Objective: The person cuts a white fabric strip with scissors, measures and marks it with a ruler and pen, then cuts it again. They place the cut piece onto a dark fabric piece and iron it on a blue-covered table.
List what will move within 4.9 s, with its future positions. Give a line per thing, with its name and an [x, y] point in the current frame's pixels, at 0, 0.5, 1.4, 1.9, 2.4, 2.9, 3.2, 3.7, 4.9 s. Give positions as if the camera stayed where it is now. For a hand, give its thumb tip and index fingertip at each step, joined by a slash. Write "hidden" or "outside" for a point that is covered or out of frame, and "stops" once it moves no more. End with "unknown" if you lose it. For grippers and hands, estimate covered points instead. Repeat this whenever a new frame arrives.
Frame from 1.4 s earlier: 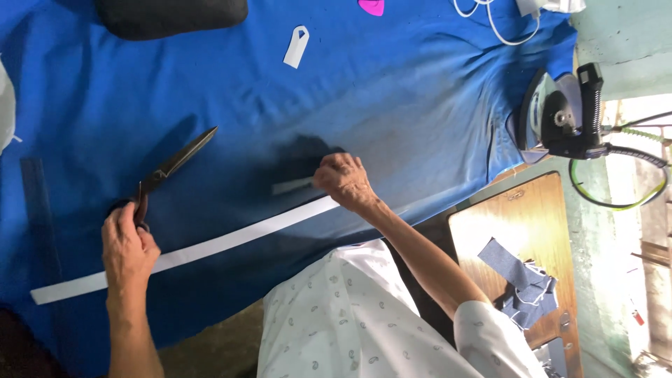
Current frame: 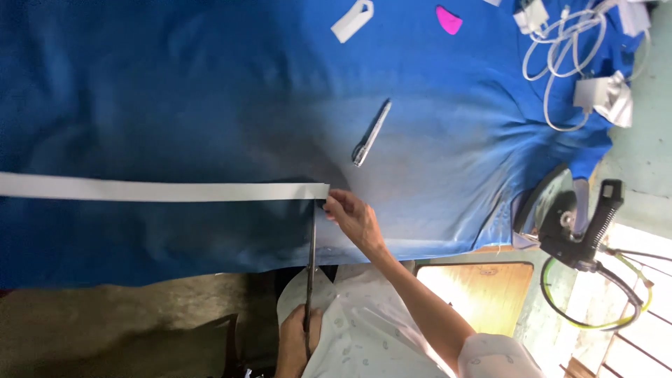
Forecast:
large metal tailor's scissors: [311, 271] [300, 283] [311, 266] [265, 154] [242, 60] stops
long white fabric strip: [163, 192] [159, 196] [183, 191] [137, 188] [137, 188] [143, 214] [184, 272] [139, 288] [86, 323]
left hand: [318, 307]/[313, 329] [308, 327]/[305, 335] [317, 303]/[312, 325] [260, 206]/[231, 215] [223, 138]/[225, 123] [270, 231]/[269, 211] [278, 249]/[278, 232] [270, 247]/[279, 218] [271, 248]/[261, 238]
right hand: [329, 201]/[323, 197] [318, 206]/[319, 211] [322, 209]/[322, 199] [354, 286]/[354, 282] [288, 294]/[292, 283] [290, 270]/[301, 254] [308, 255]/[313, 219] [292, 237]/[318, 187] [278, 227]/[243, 238]

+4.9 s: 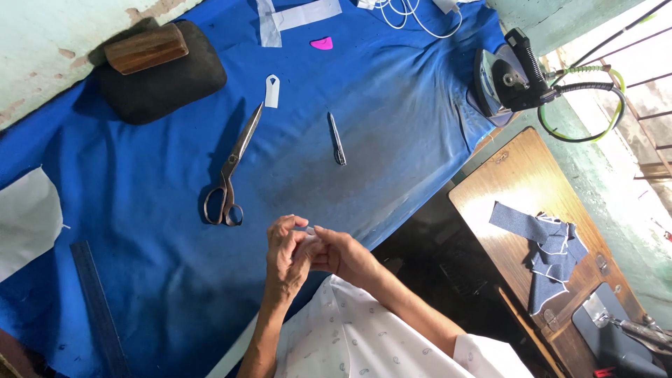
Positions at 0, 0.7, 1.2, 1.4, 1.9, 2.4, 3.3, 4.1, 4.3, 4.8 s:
long white fabric strip: [254, 328] [252, 323] [281, 273] [260, 286] [266, 281] [320, 259] [325, 251] [317, 249] [318, 252] [319, 265]
left hand: [321, 241]/[312, 242] [323, 265]/[327, 265] [282, 267]/[291, 261] [322, 233]/[319, 214] [319, 249]/[312, 238] [318, 260]/[320, 259] [322, 257]/[322, 256] [322, 260]/[320, 265] [314, 261]/[319, 264] [310, 259]/[312, 263]
right hand: [313, 226]/[300, 246] [318, 221]/[305, 238] [345, 202]/[362, 179] [309, 268]/[305, 245] [327, 232]/[319, 220] [334, 240]/[336, 206] [330, 240]/[327, 212] [323, 252]/[328, 260] [321, 251]/[321, 259] [321, 242]/[326, 250]

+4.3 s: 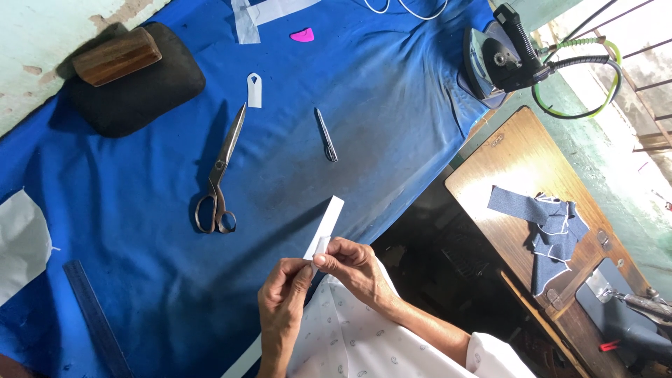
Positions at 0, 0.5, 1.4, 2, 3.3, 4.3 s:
long white fabric strip: [313, 260] [316, 274] [319, 264] [317, 273] [293, 300] [301, 301]
left hand: [310, 268]/[316, 271] [306, 267]/[309, 269] [313, 267]/[312, 267] [310, 263]/[309, 262] [297, 235]/[300, 237] [218, 223]/[216, 208]
right hand: [316, 259]/[318, 266] [317, 249]/[322, 256] [329, 227]/[329, 255] [318, 250]/[309, 250] [306, 249]/[296, 250] [317, 236]/[307, 240]

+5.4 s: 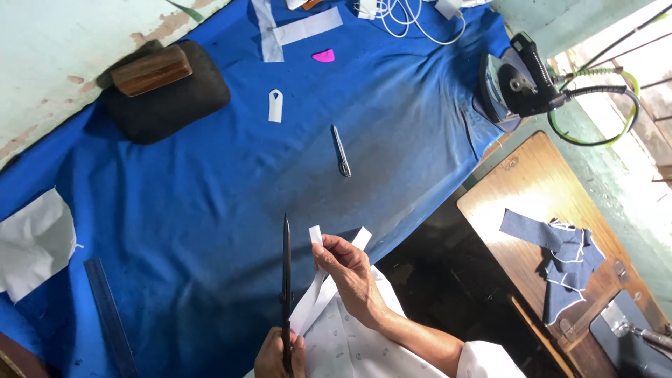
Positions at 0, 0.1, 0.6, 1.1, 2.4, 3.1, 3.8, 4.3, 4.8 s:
large metal tailor's scissors: [286, 297] [286, 296] [280, 296] [295, 292] [292, 283] [291, 279] [291, 273] stops
long white fabric strip: [307, 307] [305, 307] [305, 310] [312, 301] [308, 296] [308, 293] [307, 288] stops
left hand: [302, 333]/[297, 348] [303, 330]/[299, 344] [298, 333]/[293, 343] [311, 329]/[307, 341] [301, 325]/[303, 327] [303, 324]/[302, 322] [301, 318]/[301, 317] stops
right hand: [319, 249]/[309, 246] [318, 249]/[307, 250] [320, 254]/[309, 252] [318, 256]/[307, 251] [304, 260]/[293, 254] [307, 258]/[296, 245] stops

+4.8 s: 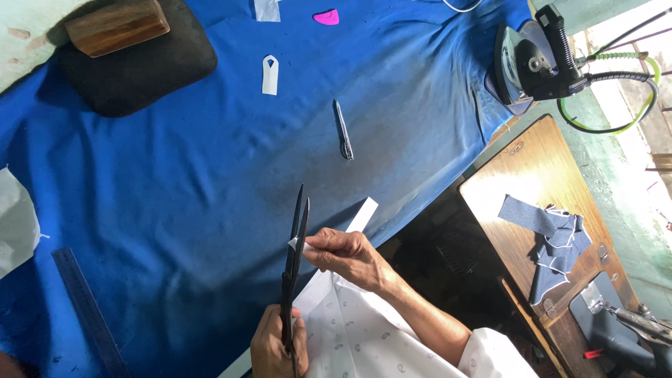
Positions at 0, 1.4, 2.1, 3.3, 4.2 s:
large metal tailor's scissors: [288, 277] [289, 278] [249, 270] [265, 243] [313, 232]
long white fabric strip: [311, 294] [314, 291] [310, 293] [324, 299] [331, 303]
left hand: [299, 319]/[297, 317] [296, 317]/[295, 318] [269, 309]/[271, 313] [284, 285]/[279, 298] [342, 273]/[339, 270]
right hand: [312, 258]/[299, 245] [315, 257]/[300, 248] [315, 239]/[304, 239] [343, 245]/[334, 216] [335, 272]/[328, 253]

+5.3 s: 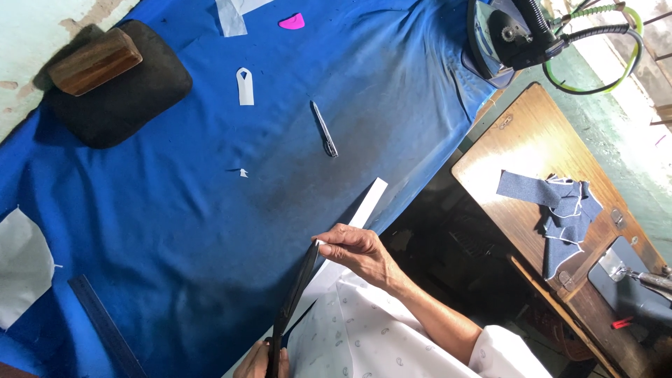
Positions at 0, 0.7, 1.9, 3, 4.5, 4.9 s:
large metal tailor's scissors: [281, 320] [287, 317] [284, 316] [288, 308] [190, 254] [190, 254]
long white fabric strip: [310, 292] [317, 283] [314, 281] [315, 275] [321, 262] [313, 274]
left hand: [286, 348]/[279, 353] [291, 347]/[282, 355] [292, 343]/[282, 351] [291, 335]/[285, 347] [289, 308]/[263, 301] [281, 306]/[274, 313]
right hand: [324, 252]/[313, 241] [329, 250]/[317, 240] [326, 247]/[314, 235] [323, 240]/[313, 229] [429, 203]/[433, 195] [344, 245]/[345, 225]

